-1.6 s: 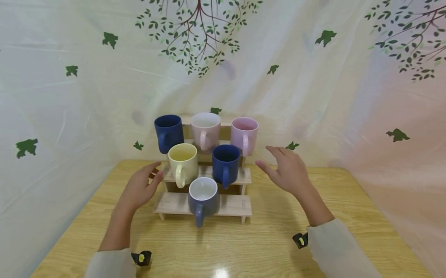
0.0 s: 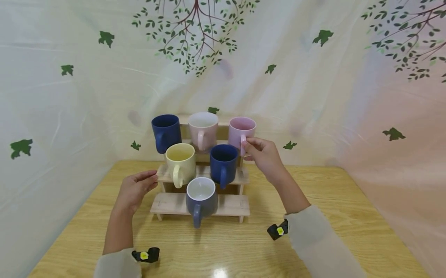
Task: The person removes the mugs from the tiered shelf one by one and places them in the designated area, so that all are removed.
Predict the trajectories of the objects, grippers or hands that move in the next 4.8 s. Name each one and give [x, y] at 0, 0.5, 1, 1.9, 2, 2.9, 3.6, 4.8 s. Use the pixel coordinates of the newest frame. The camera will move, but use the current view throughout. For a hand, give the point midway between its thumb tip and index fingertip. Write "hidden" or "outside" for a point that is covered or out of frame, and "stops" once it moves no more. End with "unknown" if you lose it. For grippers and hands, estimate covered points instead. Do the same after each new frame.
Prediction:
pink mug: [242, 134] [242, 134] [244, 134] [248, 137] [249, 137] [280, 141] [300, 154] [312, 166]
right hand: [242, 142] [242, 143] [247, 143] [259, 145] [262, 145] [290, 147] [308, 160] [319, 170]

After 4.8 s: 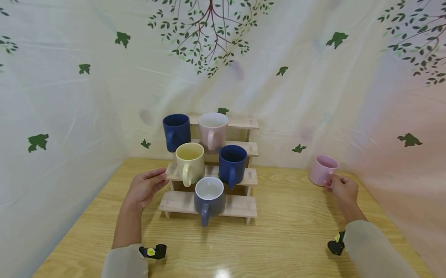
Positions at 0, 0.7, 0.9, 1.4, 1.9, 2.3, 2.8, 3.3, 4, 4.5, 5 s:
right hand: [330, 175] [331, 173] [330, 173] [336, 171] [326, 151] [299, 138] [262, 138] [235, 143] [213, 145] [211, 141] [210, 139]

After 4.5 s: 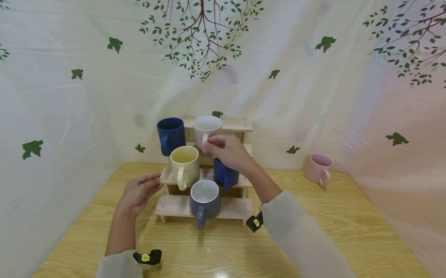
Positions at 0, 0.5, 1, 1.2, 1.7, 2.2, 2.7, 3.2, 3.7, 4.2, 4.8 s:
pale pink mug with white interior: [208, 134] [207, 133] [207, 134] [207, 133] [207, 133] [204, 132] [209, 122] [228, 116] [257, 112] [283, 121] [294, 145]
right hand: [205, 144] [204, 142] [202, 141] [202, 140] [205, 140] [207, 139] [213, 131] [232, 126] [260, 122] [285, 131] [295, 154]

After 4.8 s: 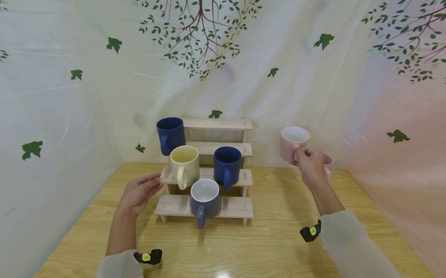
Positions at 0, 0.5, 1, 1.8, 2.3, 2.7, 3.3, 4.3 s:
pale pink mug with white interior: [293, 144] [289, 157] [290, 164] [295, 164] stops
right hand: [295, 152] [294, 164] [295, 169] [301, 170] [301, 169] [305, 165] [284, 141] [221, 140]

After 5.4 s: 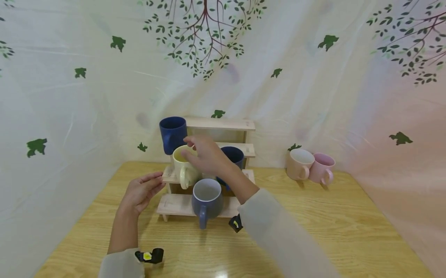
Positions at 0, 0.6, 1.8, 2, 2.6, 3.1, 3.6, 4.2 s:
navy blue mug: [174, 134] [174, 134] [173, 133] [173, 133] [170, 133] [164, 130] [166, 124] [188, 114]
right hand: [183, 146] [168, 146] [163, 144] [162, 141] [165, 140] [163, 139] [166, 135] [189, 126]

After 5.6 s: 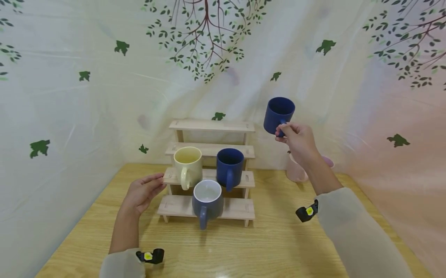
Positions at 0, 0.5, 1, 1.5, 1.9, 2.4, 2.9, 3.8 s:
navy blue mug: [279, 116] [284, 132] [282, 146] [278, 157] [275, 163] [276, 166] stops
right hand: [279, 126] [285, 142] [283, 156] [280, 166] [277, 170] [277, 172] [279, 175] [281, 174]

